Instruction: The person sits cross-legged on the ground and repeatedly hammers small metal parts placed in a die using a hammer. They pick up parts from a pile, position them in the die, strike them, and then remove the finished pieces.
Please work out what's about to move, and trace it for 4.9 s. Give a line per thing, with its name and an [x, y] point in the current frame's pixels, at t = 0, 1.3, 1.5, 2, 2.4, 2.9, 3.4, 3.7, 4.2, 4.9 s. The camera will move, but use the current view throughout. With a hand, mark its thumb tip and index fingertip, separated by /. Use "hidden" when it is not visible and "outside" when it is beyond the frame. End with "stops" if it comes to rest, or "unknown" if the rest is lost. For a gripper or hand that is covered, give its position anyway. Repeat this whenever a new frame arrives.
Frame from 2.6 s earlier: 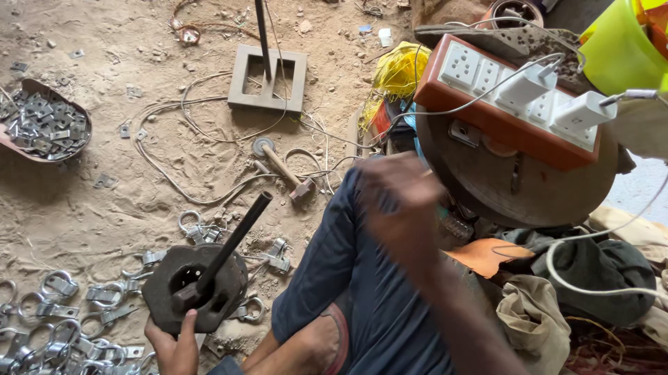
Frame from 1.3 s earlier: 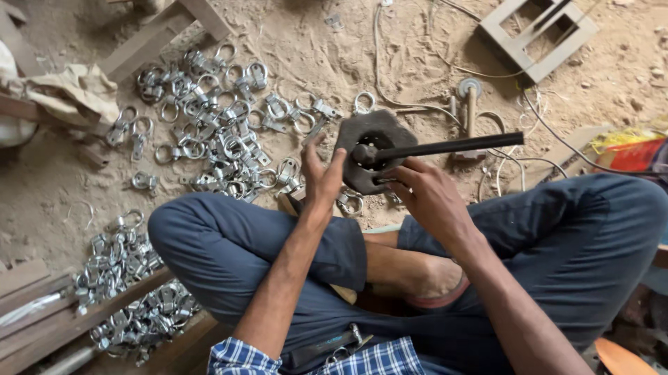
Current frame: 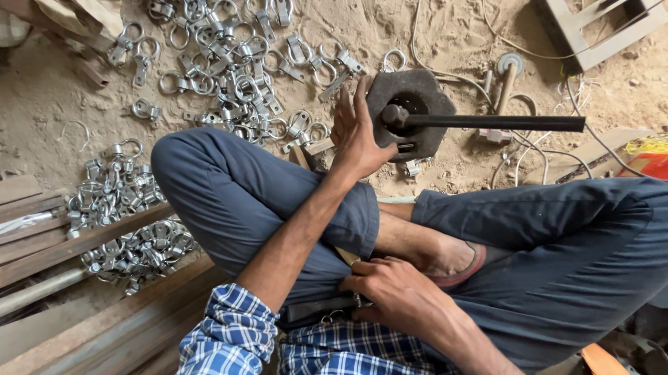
black-handled steel hammer: [464, 121] [464, 121] [464, 121] [464, 121] [464, 121] [464, 121] [464, 121] [464, 121] [457, 114] [539, 102]
steel chisel with mushroomed head: [322, 309] [456, 151] [453, 148] [441, 149] [440, 146] [438, 124] [430, 130] [429, 132] [426, 131] [420, 130]
left hand: [396, 146]/[360, 77] [400, 143]/[359, 83] [401, 149]/[360, 84] [404, 151]/[362, 84] [402, 143]/[361, 84] [401, 142]/[359, 82] [395, 126]/[370, 69] [420, 151]/[429, 115] [426, 146]/[426, 123] [426, 145]/[419, 123]
right hand: [361, 319]/[350, 291] [476, 144]/[494, 126] [477, 136]/[487, 125] [466, 138]/[484, 142] [463, 135]/[484, 138] [457, 103]/[471, 92] [444, 117]/[463, 110] [430, 126]/[453, 117] [459, 111]/[465, 99] [553, 165]/[559, 124]

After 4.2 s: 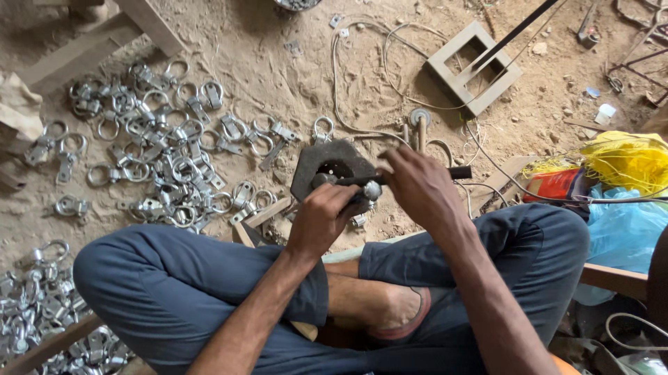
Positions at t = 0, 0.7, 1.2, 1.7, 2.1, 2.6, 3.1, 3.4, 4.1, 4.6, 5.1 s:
black-handled steel hammer: [381, 177] [436, 167] [443, 196] [426, 191] [434, 204] [432, 204] [421, 206] [437, 200] [421, 229] [458, 250] [444, 277]
steel chisel with mushroomed head: [358, 196] [354, 195] [348, 194] [339, 196] [337, 186] [331, 182] [339, 188] [341, 194] [343, 208] [343, 202] [339, 208]
left hand: [361, 208]/[357, 188] [361, 208]/[351, 189] [356, 202]/[348, 187] [353, 204]/[346, 189] [354, 198]/[342, 182] [349, 191]/[340, 181] [353, 198]/[345, 184] [353, 201]/[348, 189] [358, 216]/[348, 197] [357, 215]/[347, 196] [354, 220]/[345, 199]
right hand: [382, 175]/[385, 164] [460, 216]/[454, 183] [459, 247]/[460, 216] [451, 241]/[449, 205] [450, 247]/[453, 220] [447, 243]/[450, 218] [436, 246]/[440, 220] [455, 253]/[459, 224] [432, 270]/[433, 241] [459, 280]/[464, 256] [464, 291]/[464, 275]

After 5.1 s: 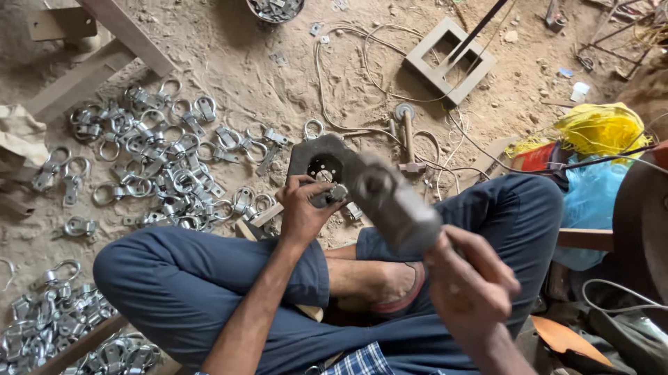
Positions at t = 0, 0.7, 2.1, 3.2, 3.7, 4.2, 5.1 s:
black-handled steel hammer: [417, 234] [383, 204] [422, 201] [425, 200] [423, 204] [417, 199] [414, 201]
steel chisel with mushroomed head: [329, 196] [332, 189] [296, 188] hidden hidden [307, 355] [307, 355]
left hand: [344, 206]/[334, 188] [349, 202]/[335, 185] [292, 171]/[308, 185] [324, 269]/[328, 244] [337, 208]/[333, 182] [336, 208]/[327, 192] [329, 200]/[331, 188]
right hand: [436, 245]/[432, 228] [400, 230]/[397, 214] [430, 242]/[435, 215] [430, 235]/[435, 212] [430, 240]/[434, 216] [425, 239]/[429, 215] [420, 239]/[425, 215]

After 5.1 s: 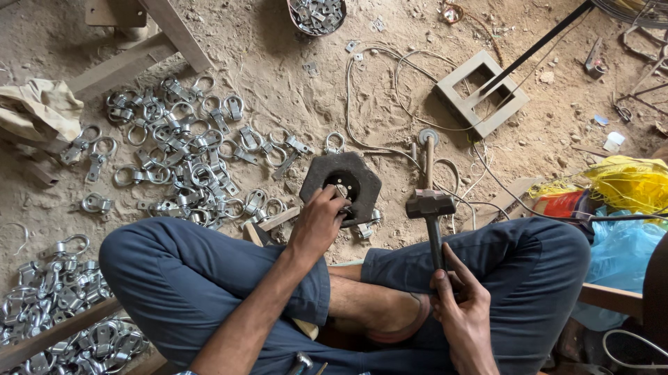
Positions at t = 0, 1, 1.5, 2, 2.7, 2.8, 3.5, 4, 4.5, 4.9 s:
black-handled steel hammer: [434, 231] [382, 218] [394, 211] [399, 204] [385, 218] [378, 225] [415, 190] [377, 121] [386, 120] [371, 175]
small metal plate with hole: [345, 213] [351, 209] [350, 209] [349, 210] [349, 212] [349, 205] [346, 156] [346, 159] [349, 161] [347, 168]
left hand: [346, 217]/[349, 204] [352, 229]/[349, 204] [353, 230]/[351, 205] [353, 230]/[349, 207] [354, 229]/[349, 207] [353, 233]/[348, 205] [356, 181]/[344, 146] [350, 180]/[347, 146] [348, 177]/[346, 150] [346, 185]/[350, 157]
right hand: [436, 273]/[444, 248] [401, 251]/[393, 222] [412, 249]/[407, 217] [416, 247]/[413, 213] [396, 256]/[390, 223] [395, 262]/[389, 230] [429, 225]/[430, 195] [398, 140]/[389, 120] [403, 145]/[393, 124] [385, 204]/[375, 179]

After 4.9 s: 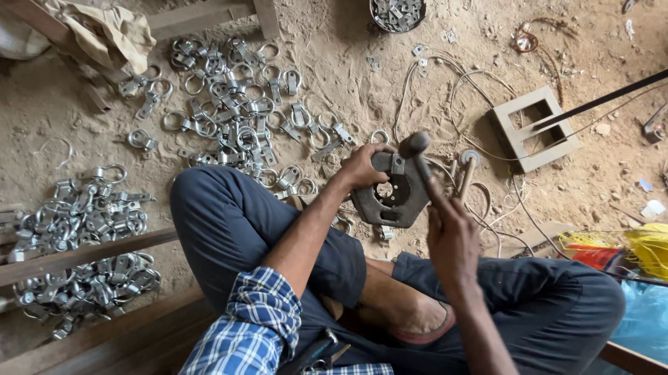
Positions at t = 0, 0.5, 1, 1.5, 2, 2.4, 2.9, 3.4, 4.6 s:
black-handled steel hammer: [425, 175] [422, 192] [447, 218] [456, 211] [463, 209] [459, 208] [450, 179] [427, 197] [459, 221]
small metal plate with hole: [397, 164] [391, 156] [385, 148] [360, 135] [369, 140] [382, 154] [386, 158] [376, 151] [382, 72]
left hand: [383, 181]/[394, 154] [386, 177]/[392, 147] [378, 144]/[381, 135] [345, 121]/[359, 117] [370, 145]/[374, 133] [381, 164]/[379, 145] [338, 124]/[340, 131] [389, 150]/[381, 145] [343, 45]/[349, 58]
right hand: [432, 207]/[428, 180] [429, 211]/[428, 183] [434, 235]/[442, 209] [434, 234]/[441, 208] [435, 233]/[444, 206] [434, 235]/[443, 208] [432, 209]/[437, 185] [425, 228]/[430, 202] [414, 248]/[415, 219]

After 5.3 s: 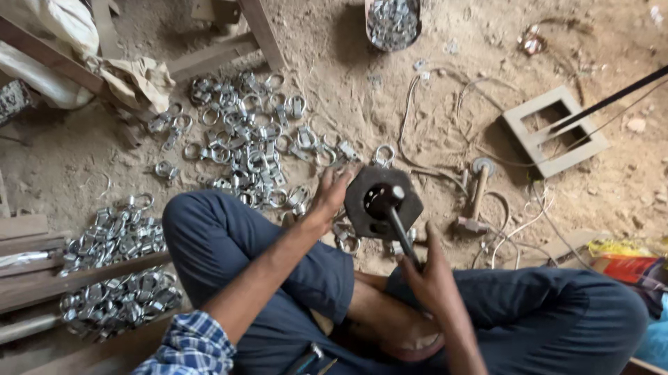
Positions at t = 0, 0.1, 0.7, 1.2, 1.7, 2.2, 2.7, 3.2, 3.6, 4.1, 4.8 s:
black-handled steel hammer: [400, 229] [399, 219] [399, 219] [399, 219] [436, 209] [473, 227] [442, 214] stops
small metal plate with hole: hidden hidden hidden hidden hidden outside [605, 305] [467, 251] [398, 224] [393, 222] hidden
left hand: [349, 173]/[348, 170] [347, 186]/[357, 189] [353, 189]/[339, 188] [357, 177]/[365, 172] [369, 188]/[357, 165] [350, 179]/[336, 149] [356, 175]/[340, 140] [374, 167]/[352, 133] [369, 166]/[364, 148] [376, 170]/[376, 157] [398, 190]/[400, 179]
right hand: [400, 253]/[428, 218] [393, 252]/[417, 217] [404, 237]/[417, 211] [402, 237]/[421, 206] [431, 241]/[420, 204] [538, 255]/[560, 239] outside [572, 293]/[586, 281] [407, 228]/[406, 216] [343, 316]/[338, 291] [340, 353]/[332, 336]

